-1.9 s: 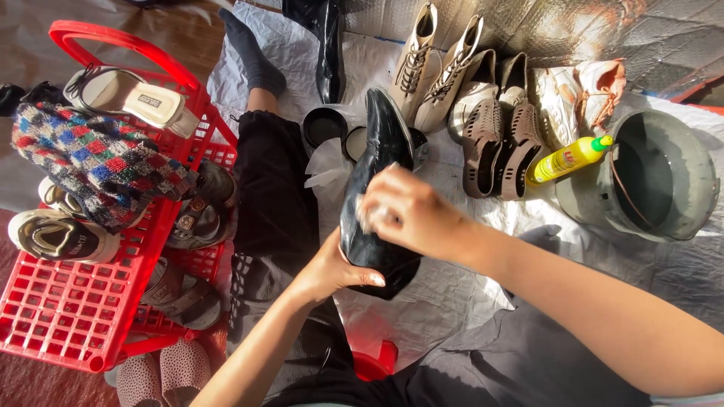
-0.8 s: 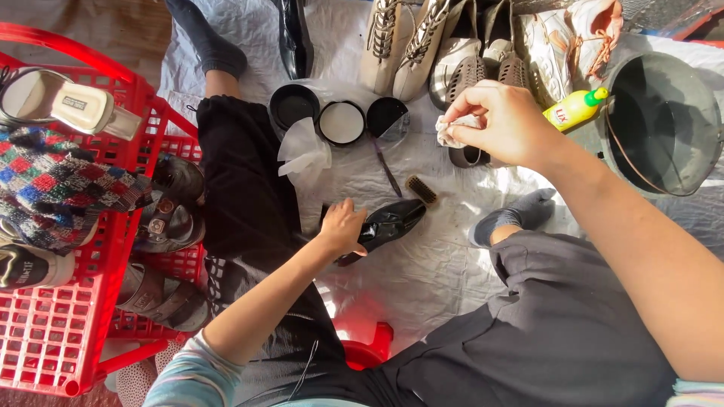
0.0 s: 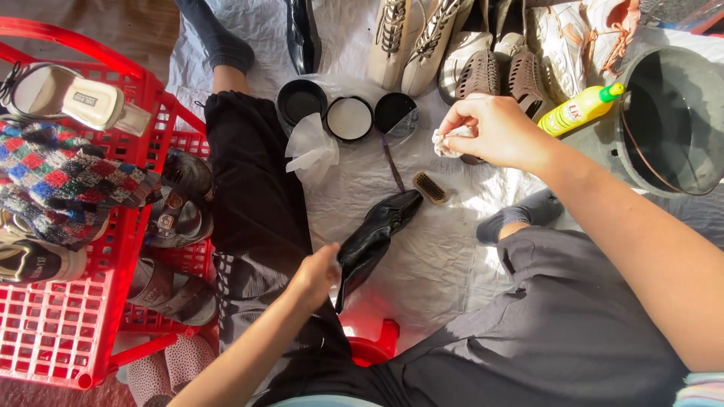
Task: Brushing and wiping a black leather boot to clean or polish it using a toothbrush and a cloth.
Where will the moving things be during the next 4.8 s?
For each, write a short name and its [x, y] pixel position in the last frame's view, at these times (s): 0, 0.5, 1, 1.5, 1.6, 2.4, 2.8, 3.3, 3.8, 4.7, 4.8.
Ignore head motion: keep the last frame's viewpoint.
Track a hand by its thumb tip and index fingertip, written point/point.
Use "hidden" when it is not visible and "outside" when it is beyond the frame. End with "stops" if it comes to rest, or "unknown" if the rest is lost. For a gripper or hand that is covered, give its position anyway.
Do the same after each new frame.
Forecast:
black leather heeled ankle boot: [371, 240] [383, 247] [392, 264] [391, 241] [391, 240] [387, 243] [365, 223] [358, 213] [361, 216] [360, 217] [356, 212]
small crumpled white cloth: [446, 141] [442, 152] [428, 164] [399, 147] [373, 178] [375, 162] [385, 149] [370, 182] [365, 160] [361, 178] [345, 214]
left hand: [338, 245]/[332, 257] [367, 253]/[377, 265] [378, 257]/[376, 265] [382, 235]/[376, 237] [384, 235]/[379, 235] [384, 246]/[375, 236] [355, 241]/[350, 234] [346, 230]/[351, 230] [352, 240]/[356, 237] [351, 239]/[355, 234] [348, 235]/[353, 231]
right hand: [447, 145]/[444, 134] [441, 157]/[438, 145] [430, 172]/[428, 161] [401, 154]/[397, 148] [371, 186]/[369, 183] [370, 167]/[367, 162] [394, 166]/[390, 160] [382, 189]/[375, 187] [362, 178]/[358, 165] [359, 184]/[358, 179] [345, 229]/[343, 226]

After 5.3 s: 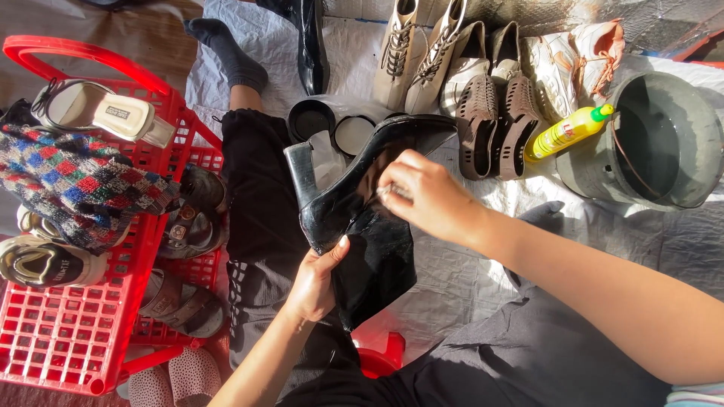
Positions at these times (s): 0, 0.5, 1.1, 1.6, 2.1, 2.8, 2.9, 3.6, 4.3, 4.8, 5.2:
black leather heeled ankle boot: [364, 215] [366, 213] [363, 201] [355, 255] [363, 277] [363, 273] [363, 271] [338, 239] [355, 244] [354, 249] [352, 250]
small crumpled white cloth: [386, 194] [372, 205] [353, 235] [475, 164] [394, 180] [376, 169] stops
purple toothbrush: hidden hidden hidden [393, 169] [393, 169] [396, 182] [396, 184] [424, 157] [417, 241] [413, 243] [390, 246]
left hand: [353, 235]/[355, 233] [352, 233]/[356, 233] [332, 216]/[358, 218] [343, 237]/[356, 251] [353, 261]/[368, 278] [357, 251]/[361, 265] [358, 251]/[358, 263] [340, 232]/[342, 221] [350, 236]/[361, 210] [349, 242]/[361, 215] [347, 241]/[357, 216]
right hand: [388, 197]/[384, 191] [377, 207]/[374, 204] [355, 255]/[351, 247] [474, 169]/[473, 160] [389, 177]/[391, 173] [397, 193]/[401, 182] [397, 196]/[402, 185] [419, 172]/[423, 178] [423, 265]/[414, 281] [420, 263]/[415, 278] [402, 271]/[401, 291]

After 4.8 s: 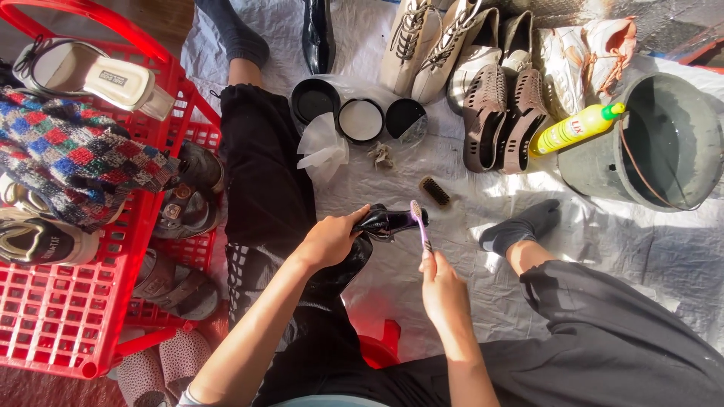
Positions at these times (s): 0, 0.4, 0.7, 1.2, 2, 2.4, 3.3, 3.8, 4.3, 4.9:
black leather heeled ankle boot: [360, 237] [358, 238] [359, 238] [358, 237] [363, 241] [369, 258] hidden hidden [363, 239] [361, 248]
second black leather ankle boot: [318, 34] [318, 34] [318, 34] [318, 34] [318, 34] [318, 34] outside outside [368, 21] [368, 21]
purple toothbrush: [423, 234] [399, 236] [400, 235] [396, 235] [434, 214] [410, 225] hidden hidden [403, 229] [409, 234]
left hand: [355, 230]/[368, 203] [353, 229]/[364, 204] [353, 229]/[360, 205] [354, 227]/[360, 205] [359, 232]/[372, 206] [377, 244]/[392, 228] [322, 28]/[294, 25] [340, 27]/[337, 22] [349, 43]/[335, 37] [328, 163]/[321, 161]
right hand: [429, 255]/[422, 269] [411, 262]/[408, 282] [405, 259]/[403, 279] [402, 259]/[399, 282] [418, 249]/[432, 235] [410, 267]/[421, 245] unknown

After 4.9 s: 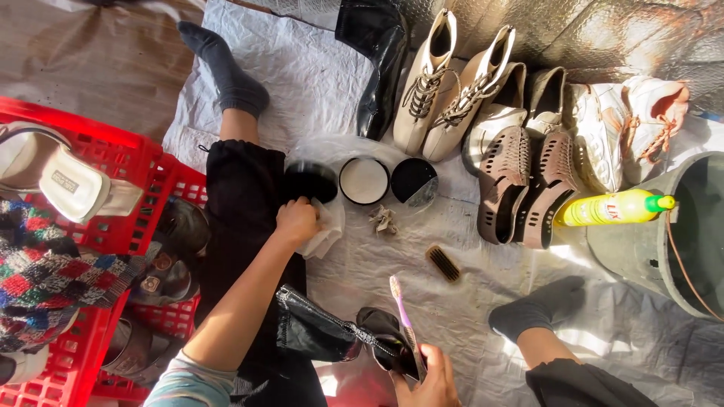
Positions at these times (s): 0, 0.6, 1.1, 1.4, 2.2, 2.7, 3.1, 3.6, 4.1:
black leather heeled ankle boot: [351, 337] [349, 337] [352, 338] [349, 340] [365, 343] [360, 348] [363, 330] [358, 322] [360, 316]
purple toothbrush: [406, 323] [400, 329] [400, 329] [403, 333] [396, 336] [394, 336] [401, 331] [403, 322] [384, 358]
round black tin lid: [309, 183] [334, 181] [316, 165] [332, 167] stops
translucent white plastic bag: [325, 220] [326, 222] [326, 222] [326, 222] [334, 192] [326, 204] [326, 212] [318, 227] [318, 227]
left hand: [325, 223]/[317, 218] [353, 190]/[333, 145] [327, 191]/[323, 140] [396, 174]/[398, 157] [420, 152]/[425, 145] [397, 166]/[397, 154] [315, 226]/[316, 214] [349, 367]/[351, 376] [370, 382]/[366, 381]
right hand: [389, 370]/[415, 349] [388, 379]/[410, 355] [391, 378]/[412, 355] [392, 379]/[410, 362] [387, 385]/[410, 370] [387, 386]/[405, 366] [387, 382]/[412, 368] [387, 372]/[413, 354] [361, 396]/[379, 380]

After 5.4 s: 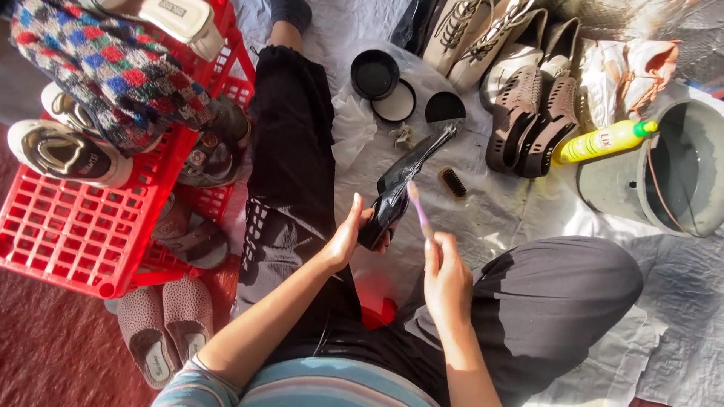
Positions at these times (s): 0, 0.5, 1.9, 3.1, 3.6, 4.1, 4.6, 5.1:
black leather heeled ankle boot: [398, 190] [395, 187] [396, 175] [408, 182] [411, 205] [403, 201] [401, 202] [408, 217]
purple toothbrush: [423, 218] [389, 238] [389, 247] [396, 240] [427, 224] [423, 226] [490, 198] [460, 196]
left hand: [356, 194]/[395, 229] [352, 186]/[381, 231] [359, 179]/[391, 221] [377, 188]/[387, 241] [383, 200]/[391, 242] [378, 197]/[384, 244] [374, 200]/[379, 240] [391, 245]/[377, 260]
right hand: [430, 245]/[433, 243] [402, 265]/[403, 266] [400, 276]/[401, 269] [407, 266]/[411, 259] [437, 257]/[439, 257] [435, 255]/[439, 258] [492, 230]/[486, 228] [417, 220]/[436, 221]

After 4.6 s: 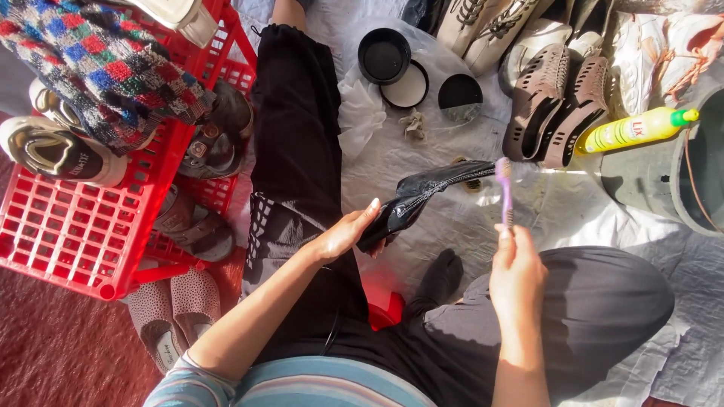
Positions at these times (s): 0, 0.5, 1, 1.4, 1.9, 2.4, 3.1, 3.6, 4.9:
black leather heeled ankle boot: [409, 201] [417, 216] [419, 216] [417, 204] [412, 230] [405, 238] [391, 199] stops
purple toothbrush: [506, 198] [473, 195] [476, 198] [489, 196] [464, 190] [463, 183] [397, 223] [390, 195] [388, 213]
left hand: [380, 199]/[385, 240] [398, 245]/[384, 258] [398, 180]/[389, 202] [395, 187]/[393, 185] [391, 223]/[385, 217] [400, 236]/[404, 246] [371, 185]/[387, 191] [367, 186]/[383, 192] [368, 183]/[379, 193]
right hand: [507, 233]/[500, 229] [426, 219]/[446, 221] [427, 224]/[448, 225] [444, 226]/[462, 225] [440, 223]/[459, 223] [421, 220]/[443, 211] [410, 263]/[407, 228] [402, 243]/[399, 203] [404, 258]/[397, 225]

